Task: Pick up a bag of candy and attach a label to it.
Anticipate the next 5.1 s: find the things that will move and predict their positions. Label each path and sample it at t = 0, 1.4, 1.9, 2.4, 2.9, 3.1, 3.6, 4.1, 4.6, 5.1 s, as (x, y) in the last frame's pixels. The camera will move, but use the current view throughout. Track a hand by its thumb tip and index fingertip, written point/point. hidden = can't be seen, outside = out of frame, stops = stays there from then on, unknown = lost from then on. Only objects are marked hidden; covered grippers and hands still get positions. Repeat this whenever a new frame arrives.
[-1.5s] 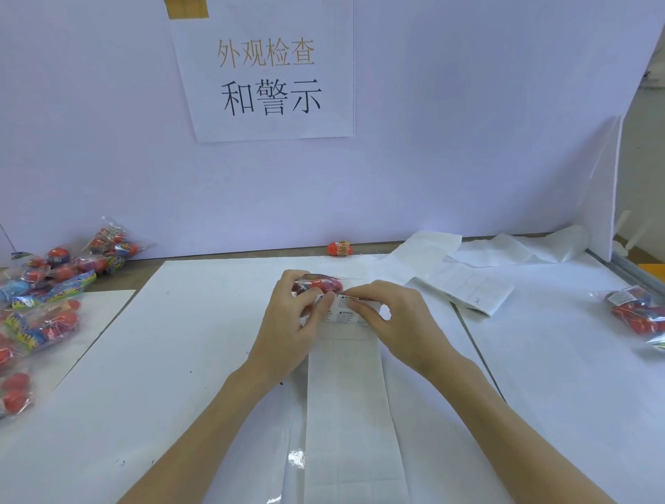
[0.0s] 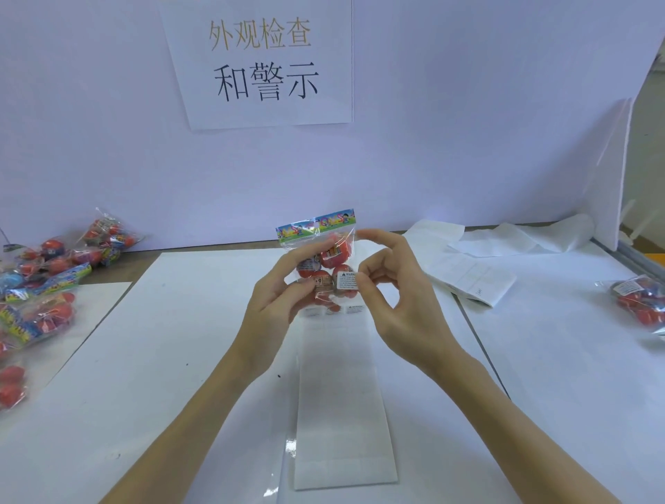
clear bag of red candy eggs: (323, 262) (317, 267) (331, 273) (331, 271) (337, 267) (335, 267) (325, 269) (322, 269) (331, 272) (325, 262)
small white warning label: (347, 281) (378, 257) (369, 262) (375, 258) (371, 262) (369, 264) (387, 251) (362, 266) (344, 290) (343, 282)
left hand: (309, 282)/(327, 246) (319, 262)/(323, 264) (303, 259)/(338, 265) (326, 276)/(336, 261) (309, 263)/(344, 265) (320, 283)/(344, 267) (344, 299)/(332, 264) (340, 289)/(335, 264) (317, 274)/(340, 266) (332, 282)/(331, 269)
right hand: (359, 278)/(360, 237) (376, 259)/(373, 230) (370, 264)/(368, 232) (378, 258)/(381, 229) (380, 259)/(387, 226) (380, 259)/(389, 227) (399, 252)/(407, 222) (374, 263)/(386, 231) (355, 288)/(359, 244) (350, 270)/(367, 254)

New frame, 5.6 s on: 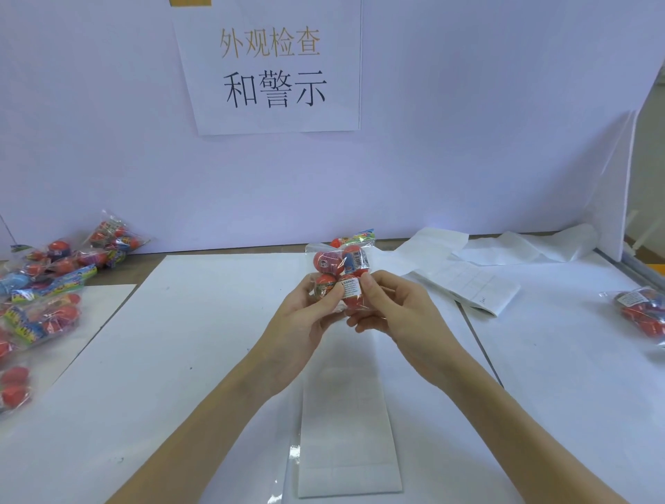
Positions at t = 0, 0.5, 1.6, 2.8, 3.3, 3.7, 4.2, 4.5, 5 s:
clear bag of red candy eggs: (341, 270) (395, 214) hidden hidden hidden hidden hidden hidden hidden
clear bag of red candy eggs: hidden hidden hidden (325, 287) (333, 298) (328, 303) (321, 325) (323, 318) (317, 324)
left hand: (339, 287)/(348, 275) (302, 259)/(333, 267) (142, 244)/(101, 224) (330, 279)/(330, 266) (315, 267)/(320, 271) (297, 268)/(310, 274) (310, 281)/(316, 281) (305, 277)/(317, 284) (307, 271)/(313, 276)
right hand: (364, 273)/(346, 291) (415, 230)/(396, 227) (319, 309)/(296, 313) (342, 288)/(342, 269) (358, 283)/(349, 282) (362, 280)/(356, 286) (348, 322)/(339, 324) (357, 297)/(347, 290) (336, 307)/(339, 331)

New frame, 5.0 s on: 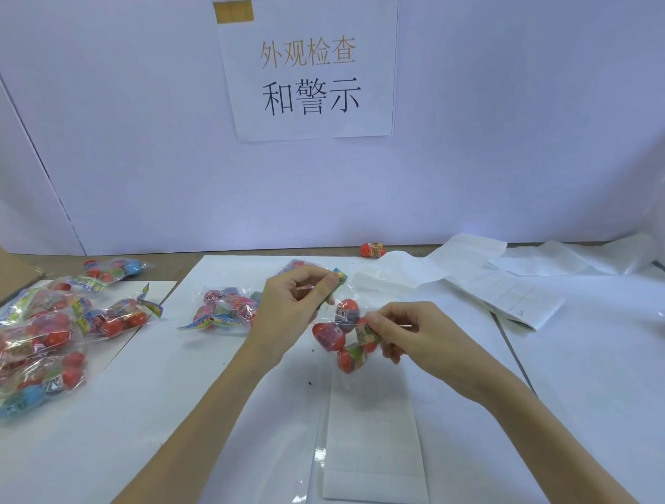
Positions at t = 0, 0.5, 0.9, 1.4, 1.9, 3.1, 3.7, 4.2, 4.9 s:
clear bag of red candy eggs: (344, 329) (354, 300) (364, 314) (333, 299) (349, 297) (348, 295) (388, 342) (360, 300) (355, 288)
left hand: (336, 276)/(342, 281) (336, 278)/(341, 277) (343, 278)/(349, 286) (309, 262)/(314, 270) (314, 269)/(319, 271) (320, 267)/(325, 281) (352, 281)/(357, 296) (328, 271)/(332, 281) (327, 268)/(329, 277)
right hand: (364, 313)/(366, 338) (365, 306)/(367, 313) (379, 301)/(375, 314) (372, 300)/(359, 323) (374, 330)/(385, 340) (379, 300)/(367, 303) (397, 278)/(422, 322) (381, 289)/(374, 296) (369, 301)/(368, 302)

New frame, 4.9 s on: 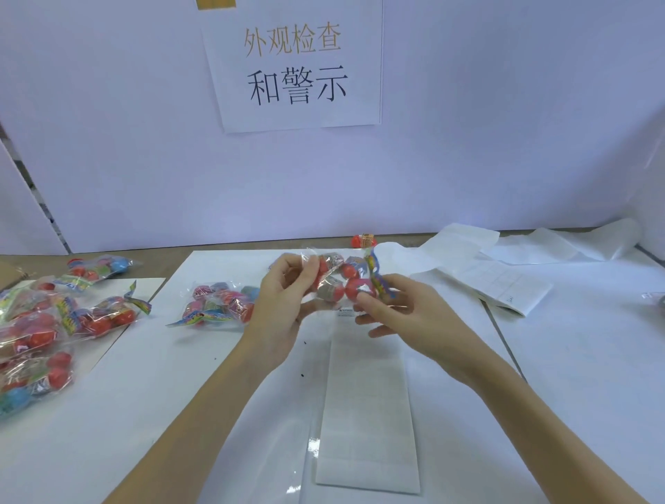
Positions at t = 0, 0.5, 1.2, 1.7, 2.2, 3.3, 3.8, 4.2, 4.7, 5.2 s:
clear bag of red candy eggs: (345, 279) (380, 280) (348, 259) (314, 258) (333, 281) (304, 252) (343, 253) (355, 262) (344, 262) (358, 266)
long white label backing strip: (367, 397) (367, 397) (367, 397) (367, 397) (371, 396) (363, 411) stops
small white warning label: hidden hidden hidden hidden (358, 299) (366, 279) (373, 275) (374, 282) (363, 284) (370, 293)
left hand: (317, 260)/(319, 269) (357, 300)/(358, 277) (330, 270)/(345, 276) (309, 270)/(331, 257) (350, 293)/(346, 302) (314, 270)/(326, 263) (344, 299)/(360, 259) (345, 293)/(358, 266) (357, 283)/(334, 281) (363, 292)/(348, 286)
right hand: (360, 291)/(359, 293) (391, 264)/(374, 275) (373, 300)/(362, 268) (385, 315)/(376, 302) (375, 297)/(367, 282) (381, 286)/(377, 280) (389, 276)/(378, 250) (389, 283)/(384, 246) (387, 266)/(386, 267) (374, 279)/(373, 303)

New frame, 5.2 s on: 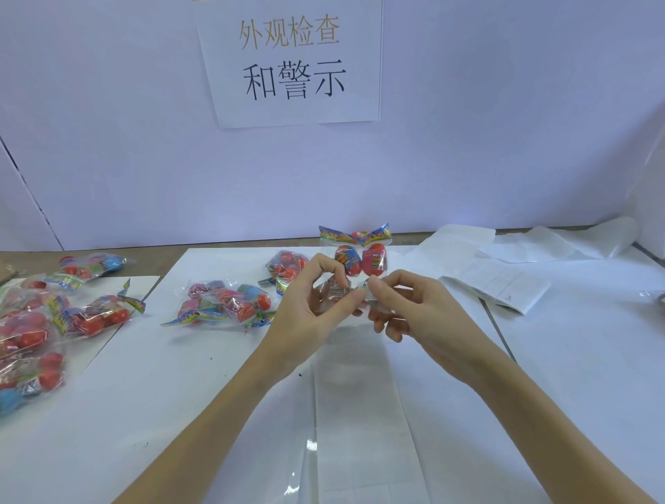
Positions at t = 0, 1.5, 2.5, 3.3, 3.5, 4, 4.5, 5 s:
clear bag of red and blue candy eggs: (287, 265) (365, 299) (357, 321) (353, 308) (345, 296) (359, 280) (361, 277) (361, 294)
left hand: (361, 291)/(346, 285) (335, 273)/(340, 279) (339, 274)/(342, 288) (326, 264)/(337, 273) (309, 255)/(320, 260) (322, 259)/(336, 265) (331, 261)/(329, 245) (331, 268)/(346, 264)
right hand: (372, 278)/(372, 302) (392, 260)/(381, 275) (386, 268)/(362, 294) (382, 270)/(360, 301) (372, 276)/(356, 298) (391, 274)/(377, 282) (383, 278)/(386, 234) (393, 262)/(384, 271)

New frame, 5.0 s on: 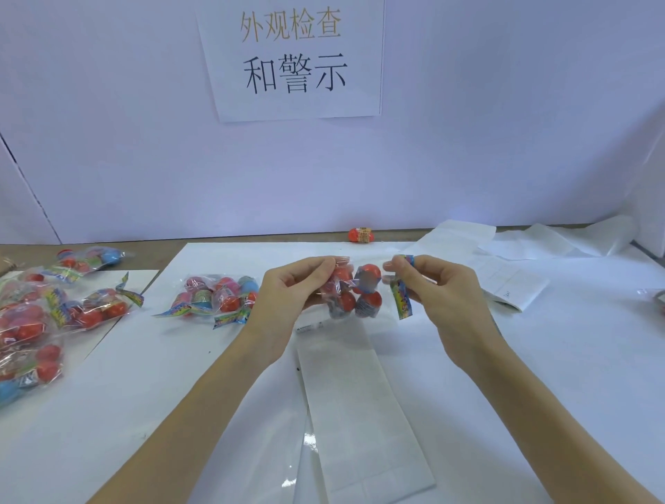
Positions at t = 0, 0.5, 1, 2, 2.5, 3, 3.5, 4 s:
clear bag of red and blue candy eggs: (362, 289) (354, 285) (347, 284) (331, 250) (296, 237) (326, 260) (334, 262) (337, 265)
long white label backing strip: (354, 403) (354, 403) (354, 403) (354, 403) (357, 400) (368, 385) (370, 386) (369, 395)
left hand: (332, 263)/(346, 259) (332, 263)/(340, 257) (321, 260)/(329, 263) (333, 262)/(294, 208) (296, 264)/(322, 270) (346, 287)/(342, 295) (348, 289)/(349, 294) (351, 292)/(353, 302)
right hand: (393, 258)/(385, 266) (392, 267)/(387, 270) (367, 288)/(367, 289) (369, 287)/(367, 267) (362, 301)/(357, 301) (371, 287)/(372, 279) (374, 280)/(377, 292) (378, 293)/(372, 290)

